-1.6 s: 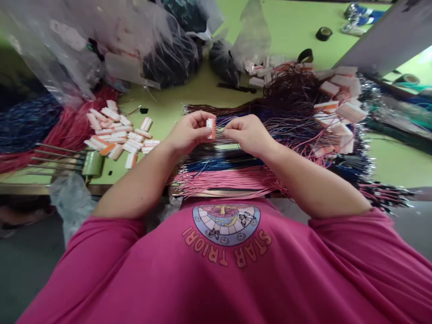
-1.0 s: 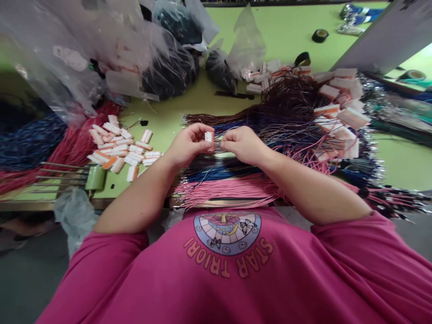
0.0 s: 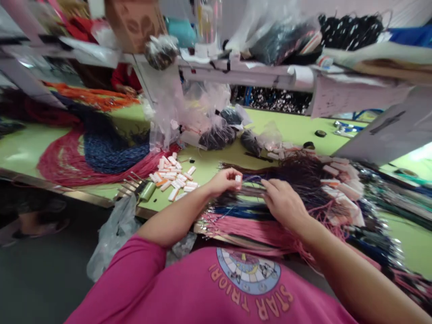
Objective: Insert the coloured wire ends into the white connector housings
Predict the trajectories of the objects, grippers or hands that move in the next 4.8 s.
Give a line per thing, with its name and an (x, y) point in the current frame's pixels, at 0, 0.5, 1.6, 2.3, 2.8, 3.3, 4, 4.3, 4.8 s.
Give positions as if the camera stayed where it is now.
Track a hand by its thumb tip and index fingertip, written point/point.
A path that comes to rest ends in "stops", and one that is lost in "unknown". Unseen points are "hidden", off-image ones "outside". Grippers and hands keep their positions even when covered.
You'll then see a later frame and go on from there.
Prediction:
white and orange connector housing: (238, 180) (237, 178) (238, 180) (238, 180) (240, 182) (242, 186) (347, 174) (337, 175) (334, 174)
pink wire: hidden (258, 238) (239, 220) (246, 188) (245, 194) (244, 195) hidden hidden hidden
left hand: (243, 184)/(241, 175) (239, 182)/(239, 173) (239, 183)/(240, 174) (241, 183)/(240, 174) (241, 186)/(244, 176) (243, 192)/(245, 183) (236, 252)/(255, 230) (249, 256)/(264, 238) (244, 220)/(251, 219)
right hand: (263, 193)/(258, 190) (258, 246)/(261, 249) (242, 223)/(234, 223) (248, 191)/(246, 194) (247, 194)/(245, 199) (245, 195)/(241, 200) (354, 181)/(351, 186) (350, 184)/(356, 186) (344, 180)/(346, 171)

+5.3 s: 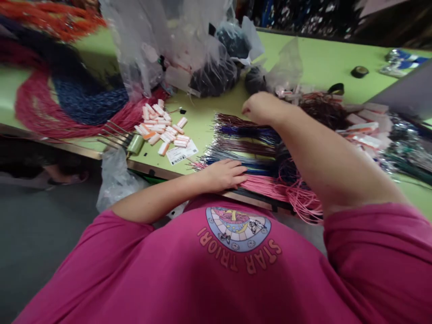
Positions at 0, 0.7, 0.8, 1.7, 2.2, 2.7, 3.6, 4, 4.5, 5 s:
white and orange connector housing: hidden hidden (194, 106) (236, 130) (235, 126) (237, 125) (237, 127) (237, 128) (237, 124) (226, 112)
dark brown wire: hidden hidden hidden (265, 122) (263, 106) (246, 121) (243, 124) (243, 125) (243, 121) (238, 115)
left hand: (240, 186)/(245, 178) (190, 122)/(189, 120) (200, 113)/(199, 109) (238, 132)/(239, 124) (240, 130)/(239, 123) (242, 124)/(241, 117) (243, 125)/(241, 121) (244, 127)/(242, 123) (240, 123)/(240, 118) (231, 113)/(229, 106)
right hand: (252, 116)/(246, 116) (258, 119)/(255, 121) (257, 119)/(254, 120) (271, 119)/(269, 121) (266, 112)/(262, 114) (249, 121)/(243, 125) (243, 124)/(241, 130) (244, 125)/(241, 131) (246, 120)/(243, 124) (255, 130)/(251, 134)

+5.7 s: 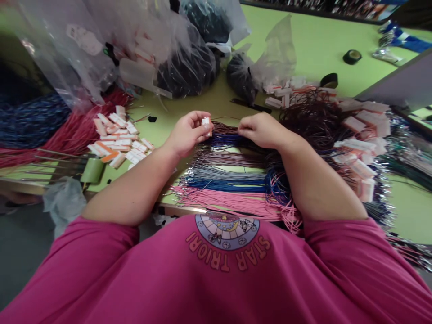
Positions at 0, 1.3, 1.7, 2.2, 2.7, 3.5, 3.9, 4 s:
white and orange connector housing: (207, 125) (218, 137) (216, 137) (217, 140) (207, 127) (213, 135) (221, 145) (222, 146)
dark blue wire: (236, 132) (228, 132) (227, 133) (224, 136) (223, 129) hidden hidden hidden
brown wire: hidden hidden hidden hidden hidden (221, 166) (230, 146) (231, 146)
left hand: (211, 126)/(208, 117) (224, 140)/(219, 128) (223, 139)/(218, 128) (226, 145)/(221, 134) (214, 132)/(213, 121) (218, 139)/(218, 126) (228, 150)/(224, 136) (228, 150)/(225, 136)
right hand: (241, 132)/(237, 135) (230, 134)/(224, 138) (230, 134)/(226, 136) (225, 136)/(220, 138) (230, 141)/(228, 143) (229, 171)/(221, 170) (235, 146)/(228, 146) (236, 146)/(229, 146)

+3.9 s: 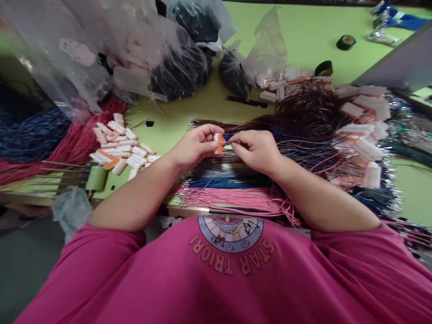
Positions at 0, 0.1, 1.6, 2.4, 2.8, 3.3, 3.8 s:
white and orange connector housing: (218, 143) (219, 144) (218, 145) (213, 138) (209, 133) (211, 136) (217, 142)
brown wire: (228, 143) (229, 143) (226, 144) (235, 133) hidden hidden hidden
grey wire: hidden hidden hidden hidden (228, 167) (225, 167) (231, 142)
left hand: (225, 147)/(221, 133) (225, 147)/(221, 133) (227, 150)/(220, 138) (220, 142)/(216, 131) (214, 136)/(213, 125) (216, 139)/(215, 128) (224, 146)/(220, 133)
right hand: (233, 142)/(225, 143) (233, 142)/(227, 144) (231, 147)/(230, 151) (242, 135)/(233, 135) (234, 168)/(232, 174) (228, 173)/(219, 170) (236, 143)/(229, 144)

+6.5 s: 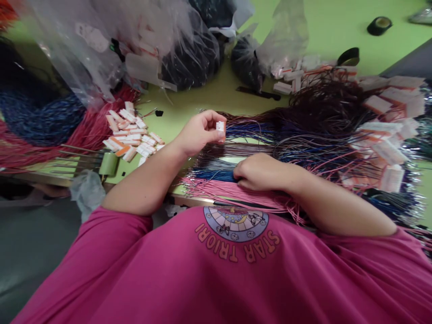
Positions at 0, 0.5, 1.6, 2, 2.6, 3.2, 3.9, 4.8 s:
white and orange connector housing: (221, 130) (221, 130) (224, 135) (225, 135) (226, 137) (228, 140) (222, 128) (223, 130)
blue wire: (234, 176) (231, 174) (221, 191) (240, 138) (239, 138) (234, 144) hidden hidden
left hand: (225, 136)/(224, 122) (226, 138)/(225, 123) (229, 142)/(229, 127) (230, 142)/(229, 126) (233, 143)/(230, 129) (235, 149)/(230, 135) (227, 135)/(227, 121) (229, 138)/(229, 125)
right hand: (241, 178)/(240, 182) (239, 175)/(238, 181) (223, 189)/(218, 197) (245, 142)/(243, 144) (242, 144)/(242, 151) (237, 149)/(237, 154) (249, 183)/(252, 186) (259, 204)/(255, 209)

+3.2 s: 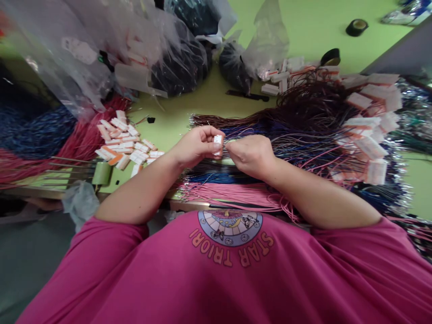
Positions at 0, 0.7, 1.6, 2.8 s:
white and orange connector housing: (218, 143) (213, 131) (214, 134) (218, 144)
pink wire: hidden hidden (241, 205) (229, 151)
left hand: (226, 151)/(221, 138) (217, 138)/(217, 125) (220, 141)/(219, 128) (229, 152)/(223, 135)
right hand: (228, 151)/(230, 156) (241, 184)/(245, 187) (251, 204)/(248, 209) (227, 153)/(227, 161)

